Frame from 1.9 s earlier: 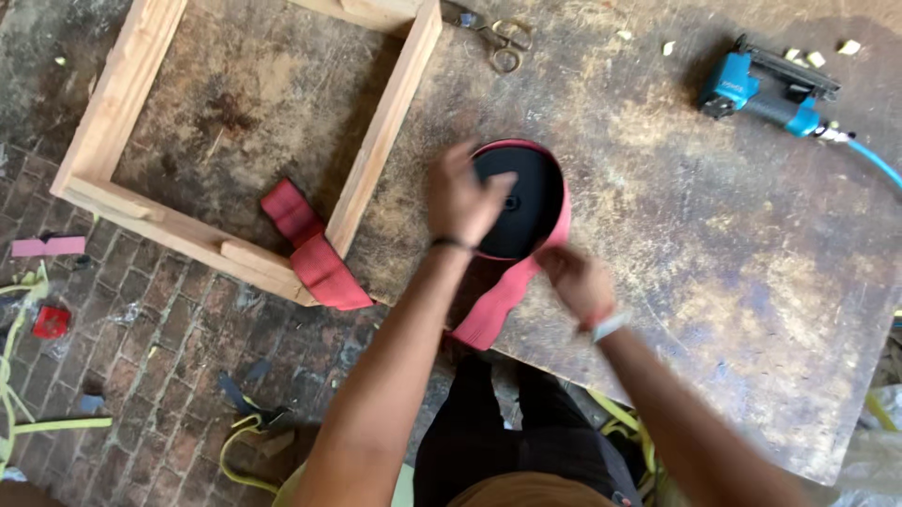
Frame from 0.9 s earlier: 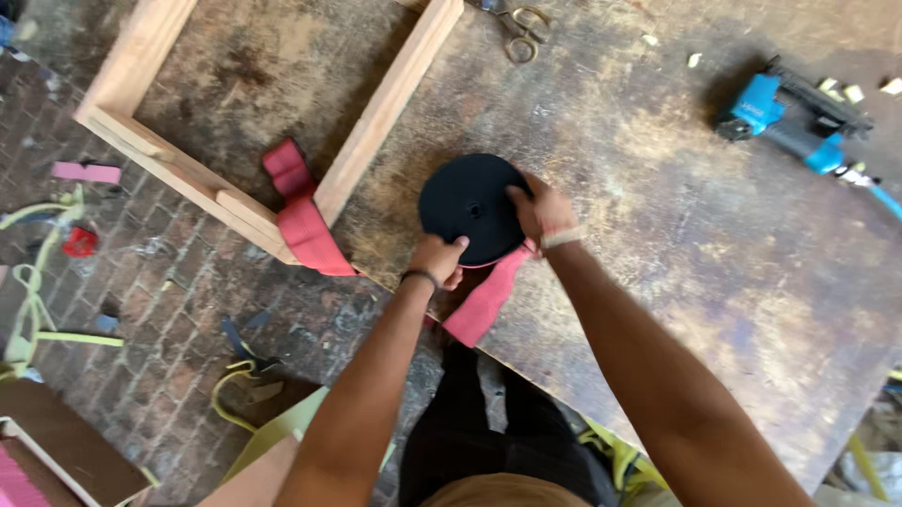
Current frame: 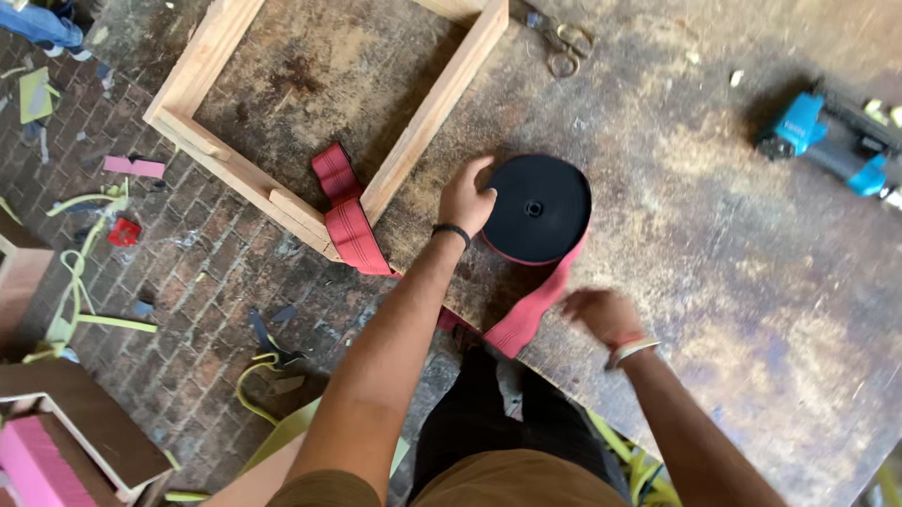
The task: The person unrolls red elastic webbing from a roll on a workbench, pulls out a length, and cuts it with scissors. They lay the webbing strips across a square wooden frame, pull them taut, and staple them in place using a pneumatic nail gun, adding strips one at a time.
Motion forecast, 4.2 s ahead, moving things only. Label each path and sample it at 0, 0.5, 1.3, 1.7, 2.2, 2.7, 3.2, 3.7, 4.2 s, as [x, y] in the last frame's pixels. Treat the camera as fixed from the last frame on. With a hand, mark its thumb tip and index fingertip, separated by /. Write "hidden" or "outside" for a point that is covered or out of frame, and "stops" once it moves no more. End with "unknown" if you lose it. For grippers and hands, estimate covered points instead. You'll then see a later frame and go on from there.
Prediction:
roll of red elastic webbing with black sides: [534, 210] [543, 236] [535, 241] [520, 231] [503, 247] [484, 239] [450, 186] [474, 210] [581, 255]
left hand: [489, 189]/[482, 161] [520, 222]/[501, 208] [502, 196]/[500, 178] [520, 275]/[466, 251] [516, 228]/[495, 191] [509, 291]/[524, 225] [475, 251]/[464, 218] [477, 256]/[491, 230] [575, 320]/[597, 287]
right hand: [571, 309]/[567, 308] [545, 266]/[574, 241] [552, 290]/[582, 278] [542, 225]/[571, 187] [585, 303]/[581, 296] [589, 294]/[594, 277] [506, 280]/[553, 230] [566, 284]/[576, 272] [576, 386]/[644, 381]

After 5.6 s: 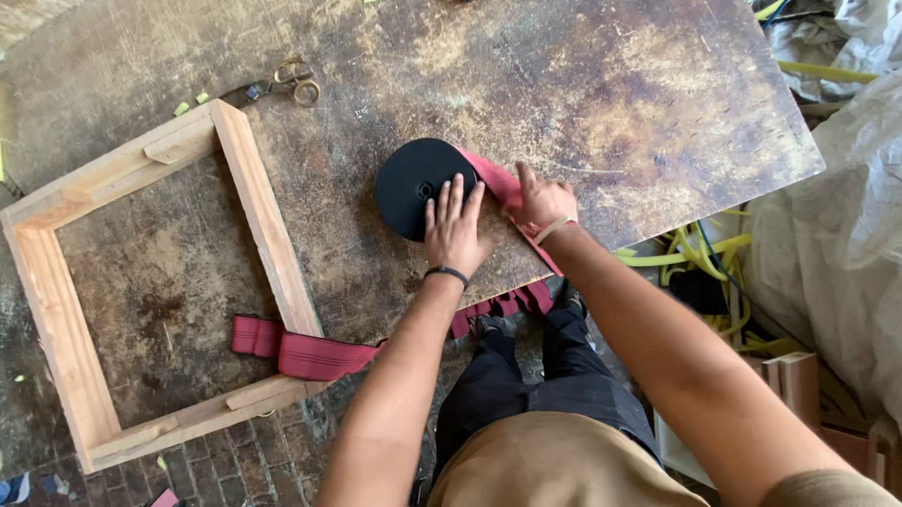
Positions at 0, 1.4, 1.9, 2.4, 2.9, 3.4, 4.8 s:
roll of red elastic webbing with black sides: [426, 190] [444, 184] [450, 188] [444, 188] [443, 187] [431, 182] [435, 196]
left hand: [483, 234]/[473, 188] [400, 234]/[411, 218] [470, 231]/[478, 205] [490, 226]/[483, 190] [447, 216]/[434, 191] [364, 216]/[358, 188] [472, 236]/[469, 202]
right hand: [517, 211]/[530, 177] [624, 219]/[624, 219] [563, 202]/[563, 197] [510, 206]/[526, 166] [535, 224]/[553, 172] [583, 232]/[587, 206] [501, 212]/[505, 168]

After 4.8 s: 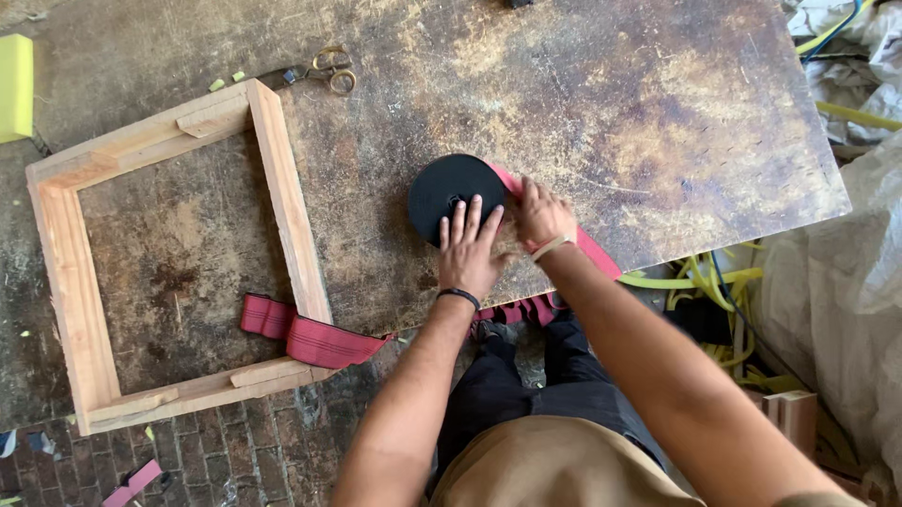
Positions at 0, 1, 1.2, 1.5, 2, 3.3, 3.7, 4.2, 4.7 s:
roll of red elastic webbing with black sides: [457, 201] [439, 192] [437, 190] [438, 202] [437, 203] [413, 185] [416, 175] [435, 179] [456, 263]
left hand: [490, 245]/[490, 211] [387, 224]/[377, 202] [486, 230]/[480, 193] [369, 242]/[377, 222] [428, 252]/[452, 230] [396, 219]/[374, 185] [478, 233]/[456, 230] [482, 294]/[470, 288] [463, 332]/[432, 329]
right hand: [520, 224]/[529, 181] [568, 262]/[596, 219] [494, 217]/[516, 178] [601, 259]/[609, 253] [558, 236]/[557, 236] [529, 250]/[522, 245] [499, 261]/[501, 250] [430, 229]/[398, 223] [464, 307]/[428, 300]

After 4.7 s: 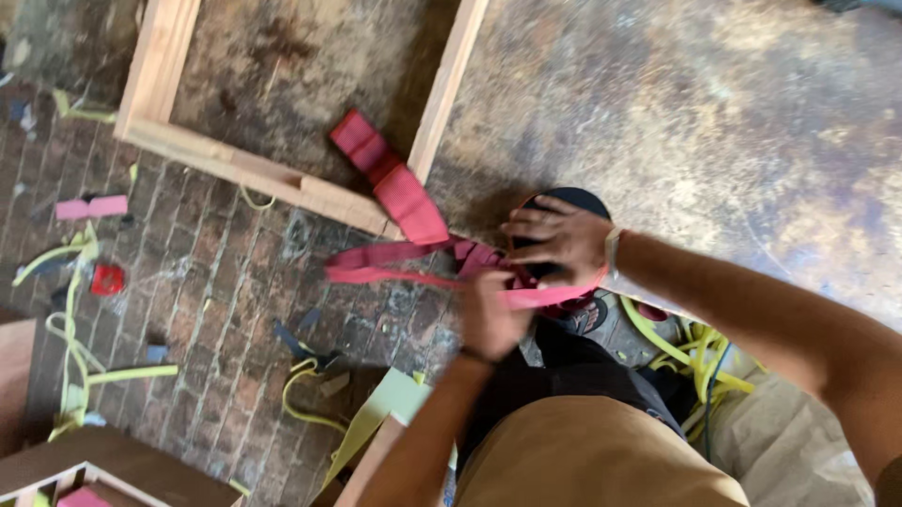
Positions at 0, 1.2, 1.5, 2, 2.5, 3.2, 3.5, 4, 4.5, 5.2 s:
roll of red elastic webbing with black sides: [564, 237] [568, 224] [568, 214] [620, 148] [590, 155] [609, 37] [628, 70] [595, 139] [742, 85] [646, 208]
left hand: [524, 298]/[496, 277] [551, 280]/[514, 262] [601, 284]/[565, 262] [479, 258]/[467, 257] [601, 249]/[569, 215] [559, 230]/[552, 194] [611, 244]/[619, 200] [529, 264]/[518, 224] [467, 258]/[446, 237] [571, 268]/[558, 246]
right hand: [544, 280]/[516, 252] [552, 275]/[515, 253] [542, 257]/[514, 237] [622, 138]/[623, 119] [578, 217]/[543, 195] [571, 118]/[564, 50] [573, 118]/[597, 75] [581, 196]/[539, 149] [677, 57]/[699, 23] [626, 251]/[585, 196]

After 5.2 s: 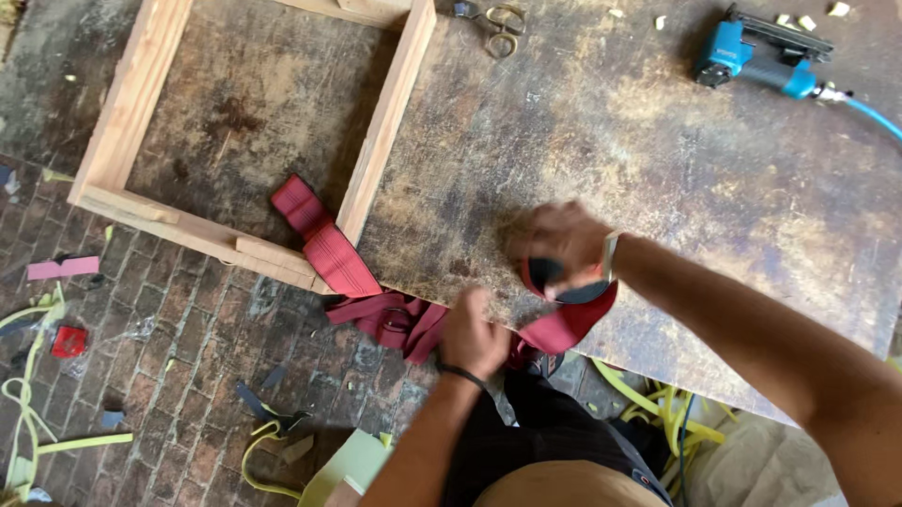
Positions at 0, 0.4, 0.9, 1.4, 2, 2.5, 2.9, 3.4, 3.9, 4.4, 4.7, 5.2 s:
roll of red elastic webbing with black sides: [568, 262] [572, 245] [570, 248] [516, 146] [517, 172] [478, 263] [462, 255] [467, 244] [545, 197] [551, 219] [551, 223] [523, 217]
left hand: [503, 321]/[489, 300] [572, 348]/[581, 315] [610, 342]/[581, 293] [349, 360]/[317, 344] [492, 270]/[492, 239] [316, 386]/[273, 387] [496, 318]/[473, 301] [518, 307]/[475, 287] [369, 332]/[337, 333] [544, 323]/[531, 279] [473, 315]/[468, 306] [518, 317]/[494, 275]
right hand: [552, 303]/[513, 252] [536, 282]/[518, 263] [572, 295]/[513, 249] [532, 210]/[536, 152] [506, 238]/[487, 196] [490, 223]/[476, 182] [461, 305]/[434, 255] [494, 289]/[446, 288] [515, 190]/[532, 144] [561, 262]/[535, 212] [539, 228]/[537, 206] [550, 261]/[487, 234]

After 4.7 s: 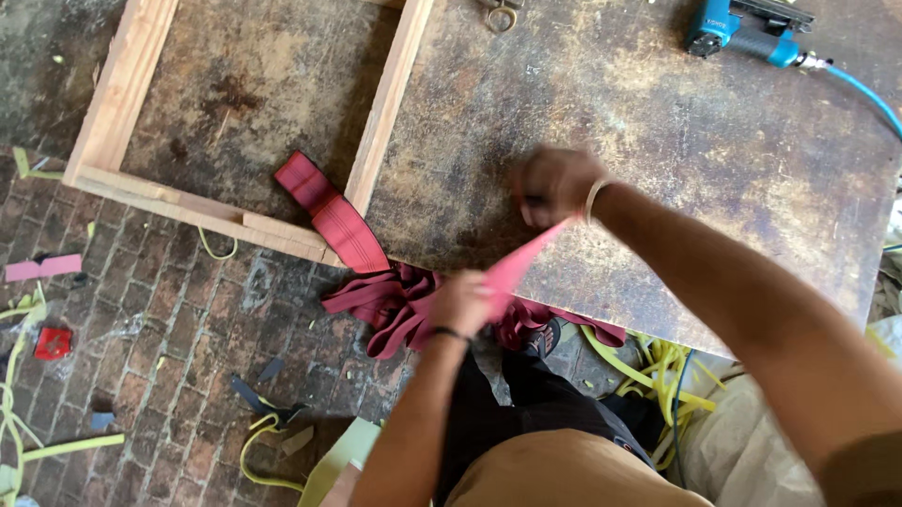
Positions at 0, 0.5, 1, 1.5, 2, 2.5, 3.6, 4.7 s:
roll of red elastic webbing with black sides: [550, 194] [523, 188] [541, 139] [554, 150] [516, 220] [479, 172] [540, 154] [453, 223]
left hand: [475, 289]/[470, 281] [520, 287]/[496, 246] [421, 291]/[410, 269] [429, 291]/[422, 278] [542, 284]/[542, 280] [403, 303]/[389, 276] [437, 299]/[421, 289] [366, 339]/[334, 338]
right hand: [539, 198]/[536, 177] [551, 230]/[489, 205] [547, 165]/[537, 120] [557, 146]/[556, 108] [555, 245]/[482, 229] [511, 201]/[481, 158] [526, 161]/[543, 125] [498, 228]/[469, 163]

